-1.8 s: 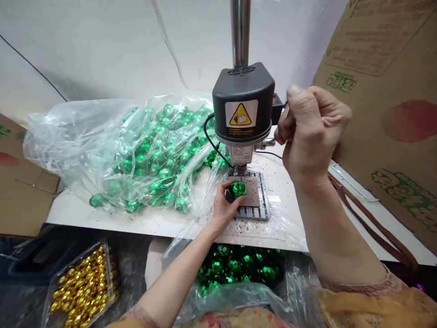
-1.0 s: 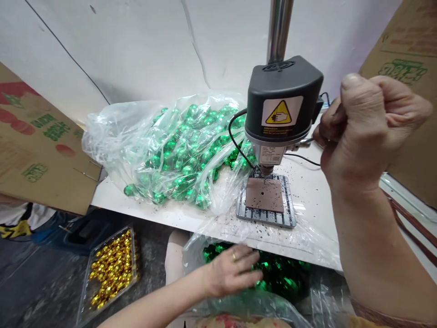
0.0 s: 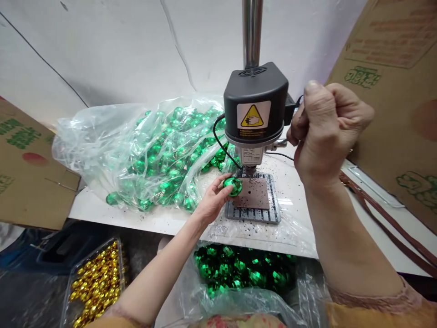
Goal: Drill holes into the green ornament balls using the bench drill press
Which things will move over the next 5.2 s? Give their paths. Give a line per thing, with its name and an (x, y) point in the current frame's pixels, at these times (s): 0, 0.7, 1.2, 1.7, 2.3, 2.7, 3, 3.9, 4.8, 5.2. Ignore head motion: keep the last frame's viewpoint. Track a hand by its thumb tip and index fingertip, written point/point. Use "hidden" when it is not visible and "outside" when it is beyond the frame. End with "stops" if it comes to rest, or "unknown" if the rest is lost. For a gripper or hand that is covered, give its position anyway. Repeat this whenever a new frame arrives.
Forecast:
drill press feed lever: (292, 133) (295, 133) (293, 136) (287, 154) (287, 149) (286, 151) (287, 150) (288, 147) (288, 148) (286, 144)
green ornament ball: (234, 187) (245, 186) (250, 188) (250, 188) (251, 187) (251, 188) (251, 188) (227, 218) hidden hidden
left hand: (233, 184)/(232, 175) (249, 191)/(244, 178) (255, 194)/(250, 179) (256, 194)/(251, 178) (256, 194)/(249, 180) (256, 194)/(249, 180) (256, 194)/(248, 180) (217, 208)/(232, 212) (222, 214)/(226, 209) (229, 168)/(227, 162)
right hand: (304, 81)/(307, 125) (309, 82)/(312, 126) (313, 75)/(311, 122) (311, 130)/(308, 167) (299, 153)/(307, 182) (294, 160)/(310, 185) unknown

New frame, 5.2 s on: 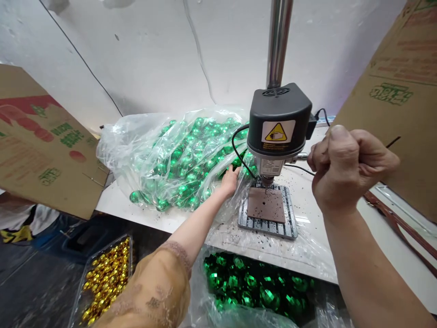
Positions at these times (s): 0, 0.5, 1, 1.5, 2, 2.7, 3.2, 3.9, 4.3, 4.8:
drill press feed lever: (309, 158) (311, 158) (314, 158) (317, 159) (316, 158) (309, 166) (309, 166) (309, 167) (311, 156) (309, 155)
green ornament ball: hidden (230, 181) (252, 194) (261, 192) (266, 197) (266, 198) (267, 198) (267, 199) (272, 265) hidden
left hand: (244, 176)/(243, 170) (227, 176)/(226, 174) (255, 192)/(247, 186) (266, 196)/(255, 186) (271, 204)/(264, 189) (273, 206)/(265, 190) (272, 206)/(265, 190) (273, 205)/(264, 190) (279, 280)/(283, 253) unknown
right hand: (332, 132)/(333, 167) (334, 134)/(330, 169) (335, 134)/(331, 171) (337, 132)/(333, 171) (336, 133)/(332, 171) (333, 150)/(333, 185) unknown

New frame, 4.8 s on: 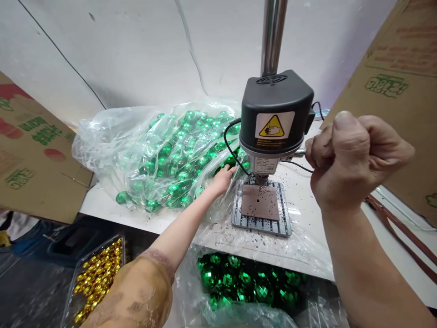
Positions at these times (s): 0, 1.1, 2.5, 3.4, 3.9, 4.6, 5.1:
green ornament ball: hidden (248, 195) (260, 196) (260, 195) (260, 196) (255, 202) hidden
right hand: (335, 118)/(337, 159) (340, 120)/(338, 162) (341, 106)/(338, 149) (328, 158)/(333, 192) (316, 172)/(326, 200) (332, 119)/(331, 163) (336, 117)/(331, 160)

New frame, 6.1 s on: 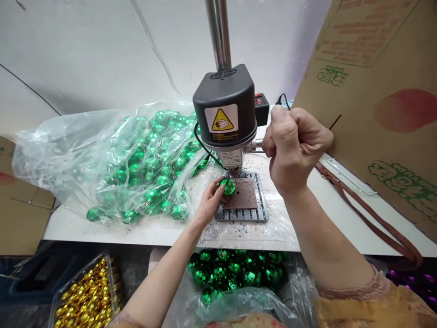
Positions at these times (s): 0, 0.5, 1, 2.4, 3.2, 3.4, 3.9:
green ornament ball: (227, 188) (228, 187) (238, 189) (237, 189) (245, 273) hidden hidden
left hand: (226, 183)/(225, 176) (232, 189)/(224, 177) (243, 195)/(234, 181) (244, 196)/(235, 181) (220, 220)/(223, 210) (199, 172)/(207, 166) (205, 168)/(207, 161)
right hand: (275, 107)/(279, 149) (273, 106)/(278, 150) (274, 102)/(281, 148) (268, 164)/(286, 187) (274, 111)/(280, 150) stops

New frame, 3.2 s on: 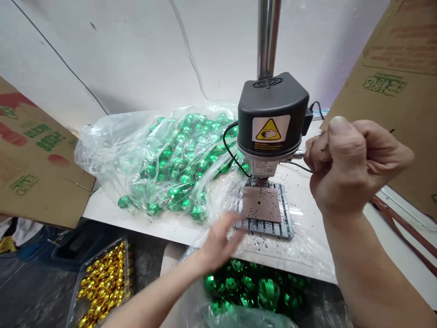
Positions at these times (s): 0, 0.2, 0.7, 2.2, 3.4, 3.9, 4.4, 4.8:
green ornament ball: hidden hidden hidden (261, 197) (262, 198) (261, 198) (272, 310) hidden
left hand: (243, 227)/(246, 217) (221, 175)/(229, 170) (226, 171)/(228, 165) (266, 204)/(259, 188) (266, 204)/(259, 188) (265, 203)/(258, 188) (249, 227)/(250, 214) (228, 169)/(230, 165)
right hand: (333, 122)/(333, 164) (331, 124)/(334, 165) (333, 123)/(333, 164) (338, 122)/(335, 166) (320, 170)/(329, 200) unknown

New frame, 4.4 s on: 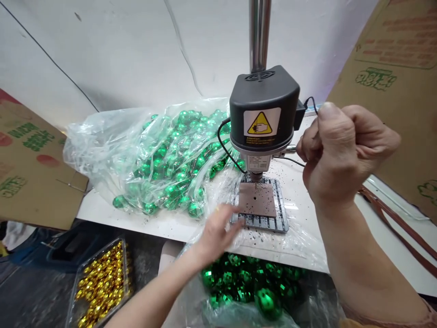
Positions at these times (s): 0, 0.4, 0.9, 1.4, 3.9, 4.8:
green ornament ball: hidden hidden (223, 181) (246, 198) (236, 205) (252, 190)
left hand: (244, 222)/(245, 210) (224, 166)/(225, 162) (227, 183)/(223, 170) (254, 207)/(245, 186) (241, 210)/(232, 198) (255, 195)/(249, 181)

